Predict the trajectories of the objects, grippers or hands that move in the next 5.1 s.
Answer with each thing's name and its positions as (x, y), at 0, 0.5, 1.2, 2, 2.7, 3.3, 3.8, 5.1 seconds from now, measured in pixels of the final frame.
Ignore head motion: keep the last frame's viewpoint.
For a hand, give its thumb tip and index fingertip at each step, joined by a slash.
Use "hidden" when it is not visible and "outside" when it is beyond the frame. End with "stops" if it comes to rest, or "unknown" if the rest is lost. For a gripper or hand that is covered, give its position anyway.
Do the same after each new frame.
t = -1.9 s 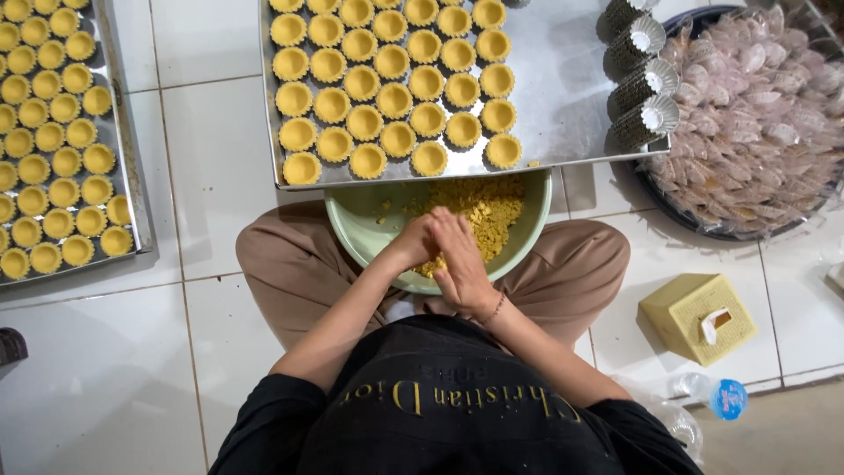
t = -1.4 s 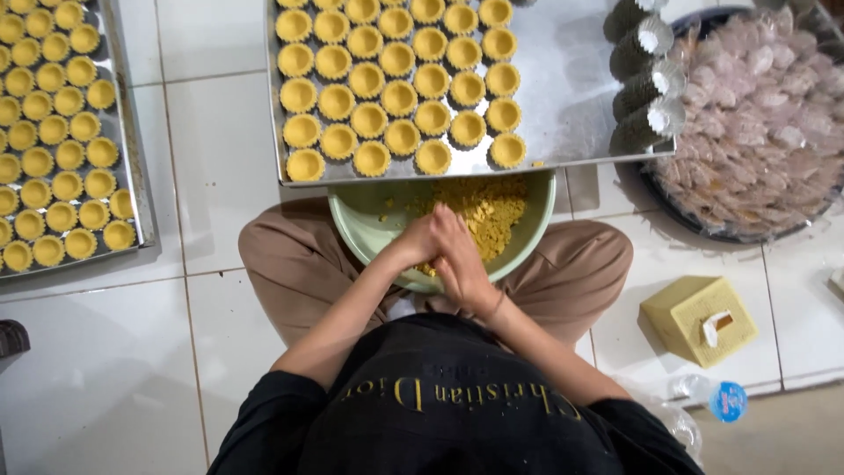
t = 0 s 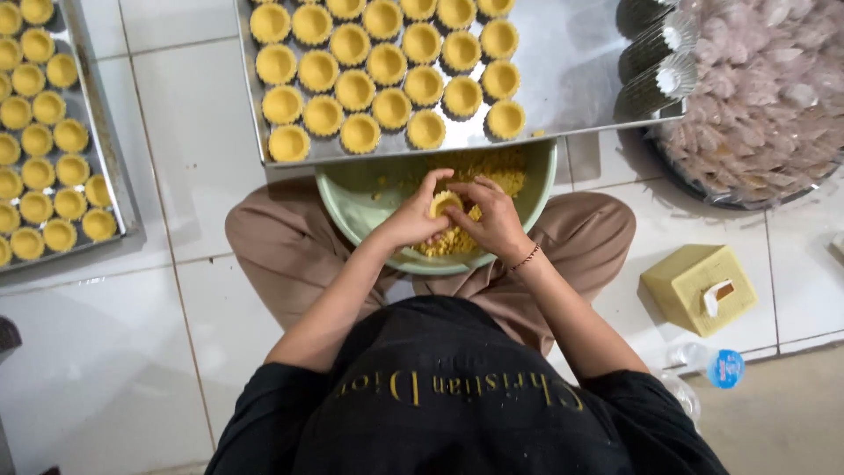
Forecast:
left hand: (445, 220)/(451, 175) (449, 216)/(452, 172) (444, 221)/(453, 170) (441, 223)/(459, 173) (442, 225)/(459, 180) (445, 225)/(459, 204) stops
right hand: (448, 214)/(449, 187) (448, 205)/(457, 196) (449, 208)/(458, 198) (449, 213)/(456, 201) (450, 212)/(458, 206) (466, 188)/(458, 177) (455, 223)/(458, 174) (441, 235)/(443, 186)

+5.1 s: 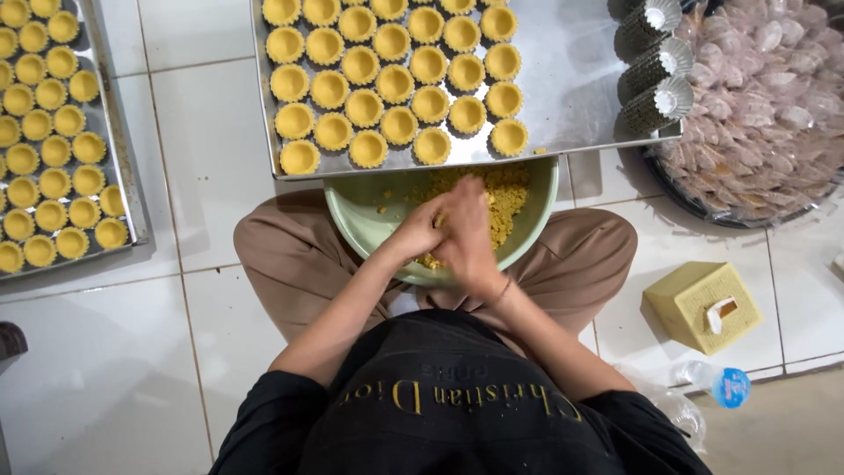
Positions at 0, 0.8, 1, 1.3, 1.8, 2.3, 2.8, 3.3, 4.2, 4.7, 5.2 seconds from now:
fluted tart mold lined with yellow dough: (443, 219) (447, 217) (455, 219) (458, 215) (460, 219) (459, 222) (459, 207) (457, 212) (439, 201) (448, 210) (452, 206)
left hand: (446, 235)/(462, 210) (457, 225)/(464, 204) (456, 228)/(466, 199) (456, 230)/(460, 171) (450, 231)/(453, 166) (449, 230)/(458, 168) (442, 180)/(468, 178) (425, 180)/(457, 178) (419, 183)/(440, 179) (455, 220)/(446, 162) (423, 175)/(452, 172)
right hand: (443, 246)/(444, 198) (443, 243)/(452, 191) (463, 218)/(469, 178) (460, 214)/(460, 194) (454, 216)/(461, 204) (457, 217)/(464, 205) (465, 205)/(456, 158) (450, 197)/(450, 152) (440, 195)/(424, 153) (447, 204)/(455, 191) (452, 206)/(437, 144)

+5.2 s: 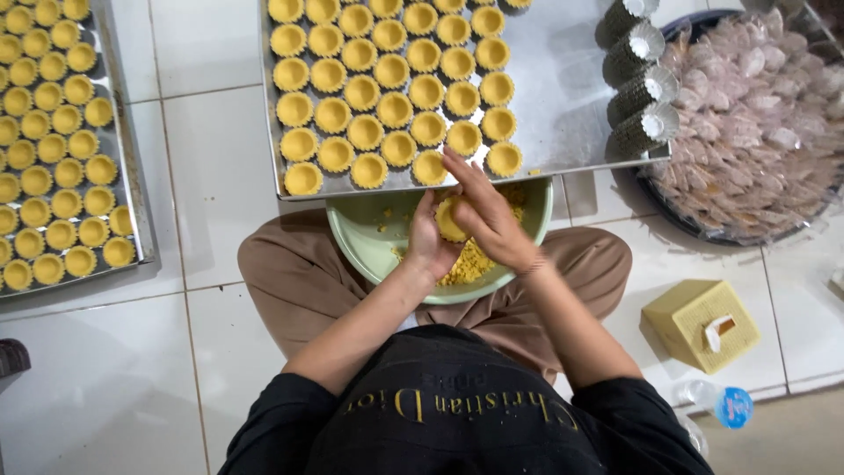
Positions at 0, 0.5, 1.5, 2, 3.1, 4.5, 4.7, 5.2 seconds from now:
fluted tart mold lined with yellow dough: (452, 218) (466, 217) (469, 225) (461, 232) (534, 93) (522, 10) stops
left hand: (424, 187)/(452, 184) (411, 179)/(472, 175) (467, 238)/(474, 174) (459, 211)/(469, 166) (418, 193)/(451, 181) (382, 223)/(386, 220) stops
right hand: (452, 218)/(436, 157) (481, 200)/(474, 152) (469, 217)/(470, 209) (463, 220)/(466, 205) (511, 109)/(541, 81) (392, 223)/(397, 227) (390, 237)/(392, 237) (401, 264)/(411, 263)

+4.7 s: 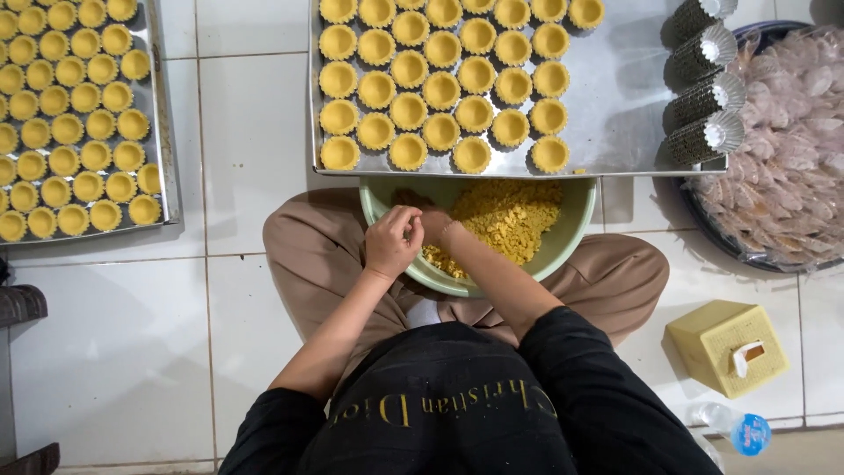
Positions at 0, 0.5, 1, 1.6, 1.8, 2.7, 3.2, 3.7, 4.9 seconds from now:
lump of yellow dough: hidden hidden hidden (480, 227) hidden hidden hidden hidden (512, 216)
left hand: (415, 220)/(419, 217) (415, 216)/(421, 213) (421, 215)/(420, 211) (468, 210)/(468, 180) (495, 212)/(496, 177) (447, 169)/(426, 174) (437, 178)/(422, 178) (413, 156)/(434, 161) (469, 193)/(492, 193)
right hand: (415, 230)/(416, 230) (424, 259)/(433, 258) (453, 272)/(460, 270) (477, 208)/(470, 221) (451, 214)/(450, 223) (427, 258)/(426, 263) (438, 270)/(456, 280) (449, 263)/(441, 258) (490, 208)/(494, 205)

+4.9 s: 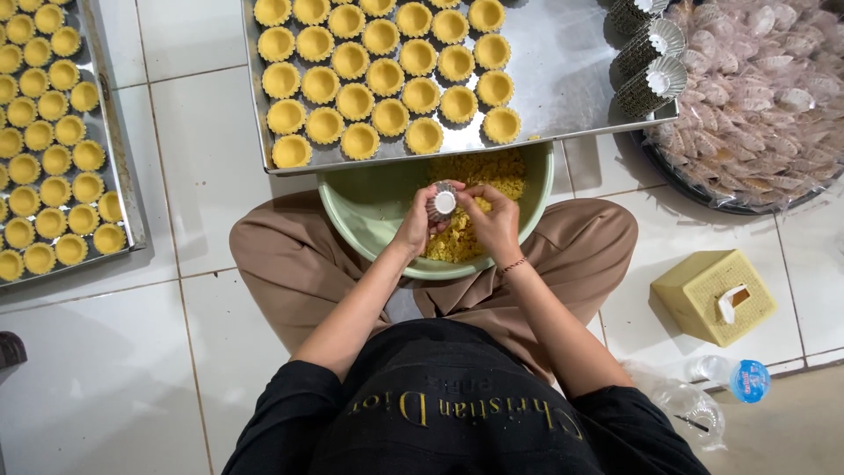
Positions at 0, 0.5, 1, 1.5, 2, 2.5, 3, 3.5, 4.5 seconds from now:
fluted metal tart mold: (442, 202) (439, 202) hidden hidden hidden hidden hidden hidden (402, 218)
lump of yellow dough: (480, 205) (463, 208) (447, 211) (438, 225) (429, 238) (421, 250) hidden hidden (452, 239)
left hand: (435, 187)/(458, 185) (432, 185)/(451, 186) (415, 195)/(399, 192) (409, 184)/(397, 173) (405, 207)/(390, 193) (401, 200)/(388, 197) (402, 196)/(390, 191) (414, 188)/(400, 185) (402, 209)/(408, 201)
right hand: (457, 199)/(462, 196) (474, 211)/(454, 180) (442, 228)/(439, 203) (426, 270)/(423, 267) (406, 268)/(431, 279) (417, 267)/(418, 245) (410, 273)/(430, 280) (398, 278)/(409, 284) (439, 258)/(443, 229)

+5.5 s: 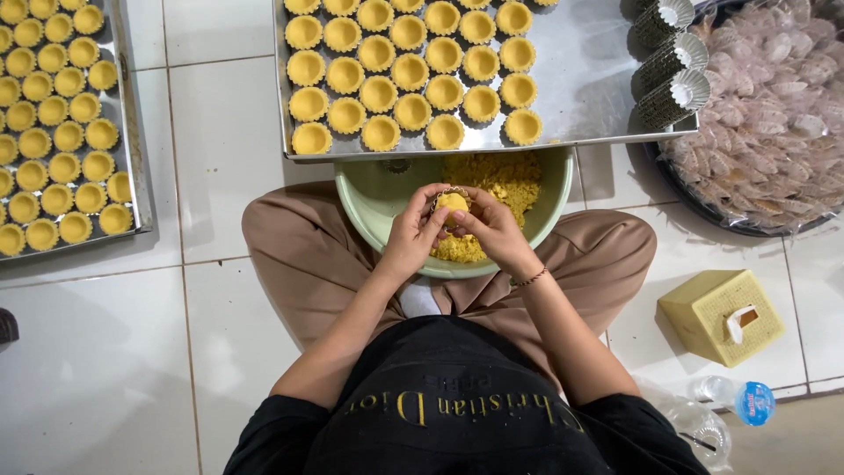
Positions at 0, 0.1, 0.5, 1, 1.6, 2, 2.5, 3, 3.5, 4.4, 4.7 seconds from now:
fluted metal tart mold: (450, 205) (451, 206) (450, 209) (459, 209) (463, 211) (465, 212) (467, 214) (474, 214) (473, 216) (474, 209) (475, 205)
lump of yellow dough: (452, 203) (452, 204) (452, 207) (460, 206) (463, 208) (465, 210) (468, 211) (476, 212) (473, 215) (474, 203) (475, 200)
left hand: (445, 208)/(447, 184) (447, 212)/(448, 186) (455, 223)/(448, 191) (455, 230)/(466, 182) (449, 228)/(481, 172) (448, 217)/(478, 164) (452, 224)/(461, 173) (454, 224)/(489, 169) (452, 227)/(473, 182) (459, 220)/(470, 182) (462, 217)/(475, 175)
right hand: (458, 210)/(456, 187) (455, 211)/(453, 189) (455, 215)/(449, 193) (469, 216)/(460, 196) (466, 229)/(468, 207) (473, 221)/(469, 205) (471, 217)/(468, 202) (479, 223)/(482, 213) (474, 221)/(477, 192) (477, 211)/(481, 210) (480, 204)/(487, 212)

